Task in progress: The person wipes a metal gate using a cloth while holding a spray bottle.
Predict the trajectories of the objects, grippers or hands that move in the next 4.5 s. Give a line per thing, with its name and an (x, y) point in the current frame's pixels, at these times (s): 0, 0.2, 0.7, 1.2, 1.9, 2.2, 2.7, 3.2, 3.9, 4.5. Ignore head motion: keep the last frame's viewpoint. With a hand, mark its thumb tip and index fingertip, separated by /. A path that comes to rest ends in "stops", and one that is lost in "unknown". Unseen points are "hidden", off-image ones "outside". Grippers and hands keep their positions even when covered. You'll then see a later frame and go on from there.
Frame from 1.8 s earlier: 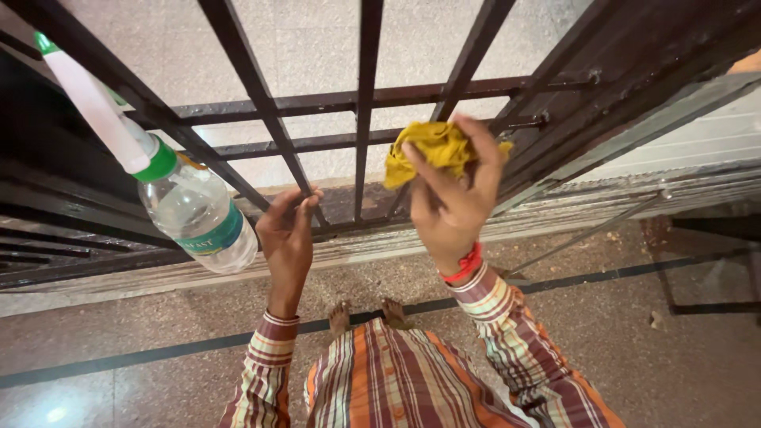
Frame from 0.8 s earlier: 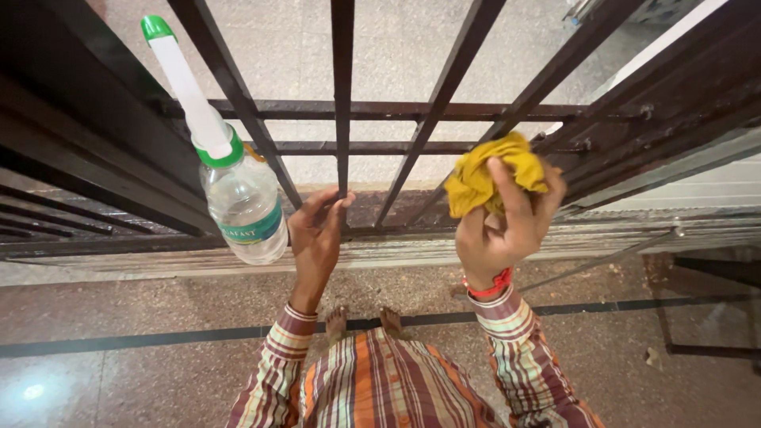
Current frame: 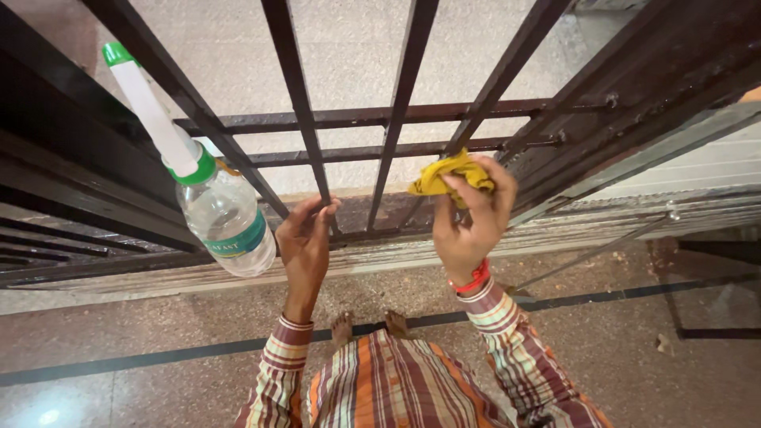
yellow cloth: (454, 178) (450, 167) (448, 184) (441, 182) (436, 201) (434, 187) (448, 194) (448, 180) (427, 190) (436, 209)
right hand: (444, 188)/(449, 175) (439, 182)/(445, 168) (439, 192)/(464, 168) (438, 195)/(433, 186) (432, 202)/(451, 182) (428, 199)/(437, 181) (429, 192)/(466, 184) (433, 195)/(442, 191) (418, 196)/(439, 173) (423, 213)/(437, 200)

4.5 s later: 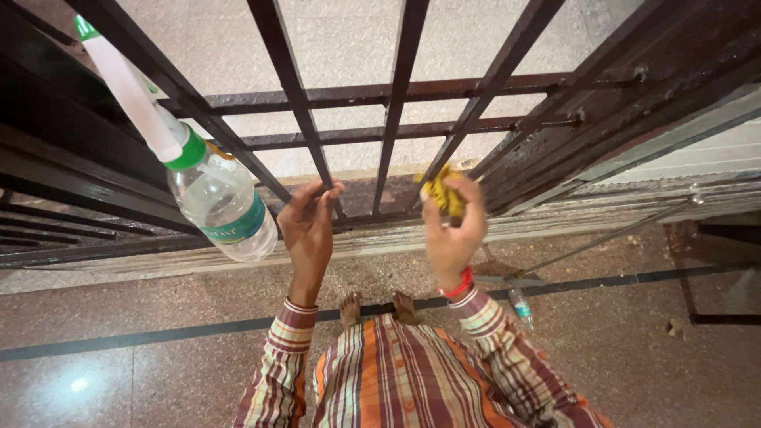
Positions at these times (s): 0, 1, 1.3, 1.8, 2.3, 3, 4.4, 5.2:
yellow cloth: (445, 191) (464, 149) (430, 190) (512, 155) (516, 152) (474, 195) (546, 163) (517, 176)
right hand: (431, 196)/(446, 182) (454, 168)/(472, 150) (418, 199)/(425, 192) (496, 167)/(508, 158) (501, 163)/(530, 156) (461, 196)/(472, 190) (530, 167)/(548, 160) (506, 177)/(521, 168)

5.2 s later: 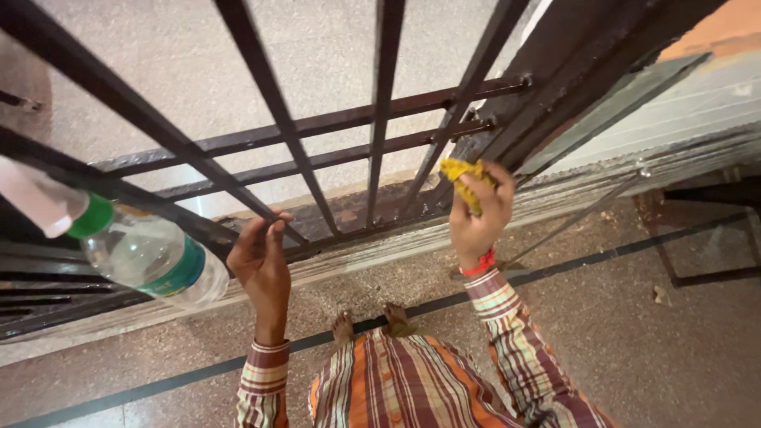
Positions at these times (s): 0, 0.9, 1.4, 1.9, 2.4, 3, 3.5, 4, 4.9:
yellow cloth: (466, 181) (484, 177) (407, 180) (373, 179) (389, 171) (371, 200) (374, 194) (377, 195) (390, 187)
clear spray bottle with white and green nozzle: (125, 238) (125, 238) (125, 238) (125, 238) (125, 238) (125, 238) (186, 220) (158, 284) (266, 330)
left hand: (277, 226)/(274, 214) (389, 359)/(367, 305) outside unknown
right hand: (457, 183)/(467, 173) (471, 179)/(485, 173) (390, 187)/(396, 181) (362, 183)/(366, 179) (378, 173)/(383, 165) (364, 196)/(367, 190) (369, 193)/(367, 182) (369, 200)/(370, 188) (374, 192)/(379, 184)

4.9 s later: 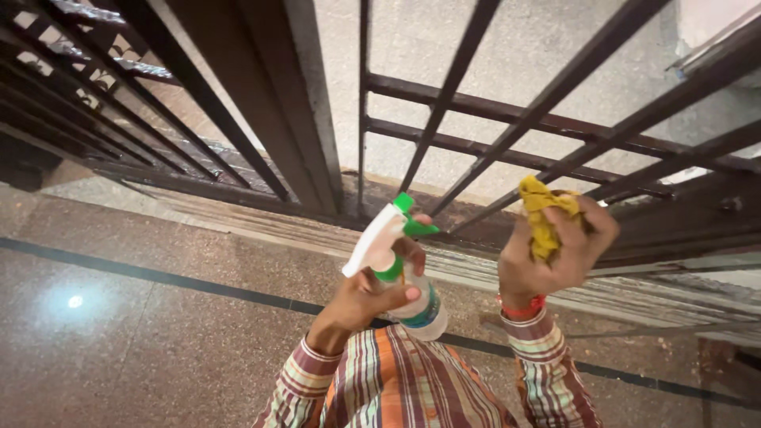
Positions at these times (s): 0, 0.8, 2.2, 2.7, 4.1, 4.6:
yellow cloth: (547, 214) (514, 214) (534, 211) (552, 221) (633, 237) (628, 228)
clear spray bottle with white and green nozzle: (398, 276) (389, 282) (420, 226) (397, 219) (371, 217) (374, 213)
left hand: (422, 293)/(414, 210) (421, 283)/(417, 236) (442, 235)/(452, 200) (420, 223)/(423, 186) (392, 217)/(392, 177) (392, 213)/(391, 175)
right hand: (524, 211)/(541, 206) (503, 213)/(521, 207) (518, 211)/(537, 201) (539, 218)/(560, 209) (615, 238)/(633, 233) (604, 230)/(626, 222)

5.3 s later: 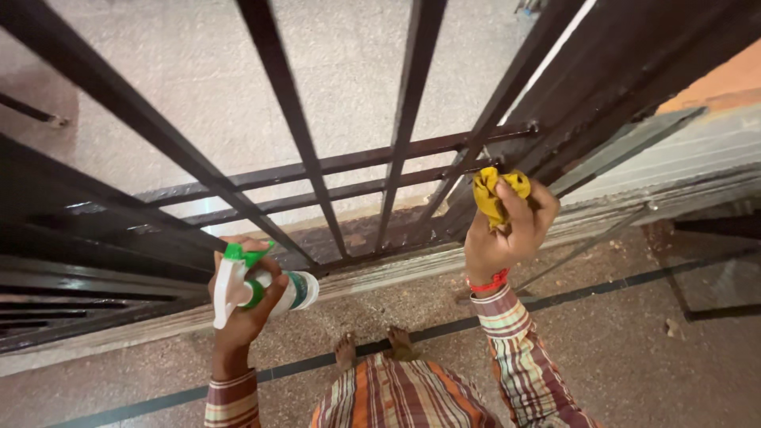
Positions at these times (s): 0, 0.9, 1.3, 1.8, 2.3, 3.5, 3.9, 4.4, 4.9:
yellow cloth: (499, 194) (486, 200) (514, 206) (494, 194) (494, 200) (491, 194) (479, 201) (505, 196) (489, 206)
right hand: (482, 193)/(500, 184) (473, 197)/(506, 195) (489, 207)/(496, 207) (480, 203)/(477, 195) (469, 196)/(483, 192) (472, 200)/(475, 187) (472, 217)/(478, 209) (503, 193)/(551, 184) (480, 211)/(490, 187)

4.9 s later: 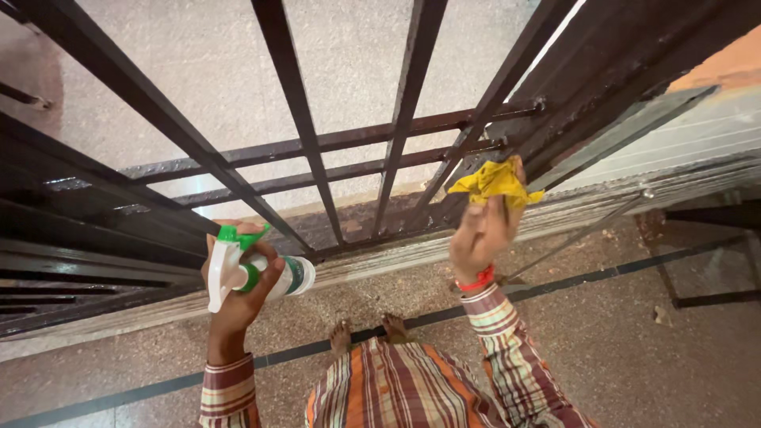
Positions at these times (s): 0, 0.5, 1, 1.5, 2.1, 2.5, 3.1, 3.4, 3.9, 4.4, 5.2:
yellow cloth: (495, 184) (501, 183) (503, 184) (447, 181) (466, 192) (461, 174) (478, 174) (475, 174) (465, 182) (431, 205) (421, 224)
right hand: (485, 189)/(496, 164) (488, 181)/(486, 180) (483, 185)/(503, 171) (436, 186)/(444, 172) (458, 195)/(461, 182) (448, 183)/(470, 164) (449, 187)/(475, 162) (474, 182)/(495, 158) (449, 187)/(483, 166) (424, 204)/(436, 193) (411, 225)/(421, 216)

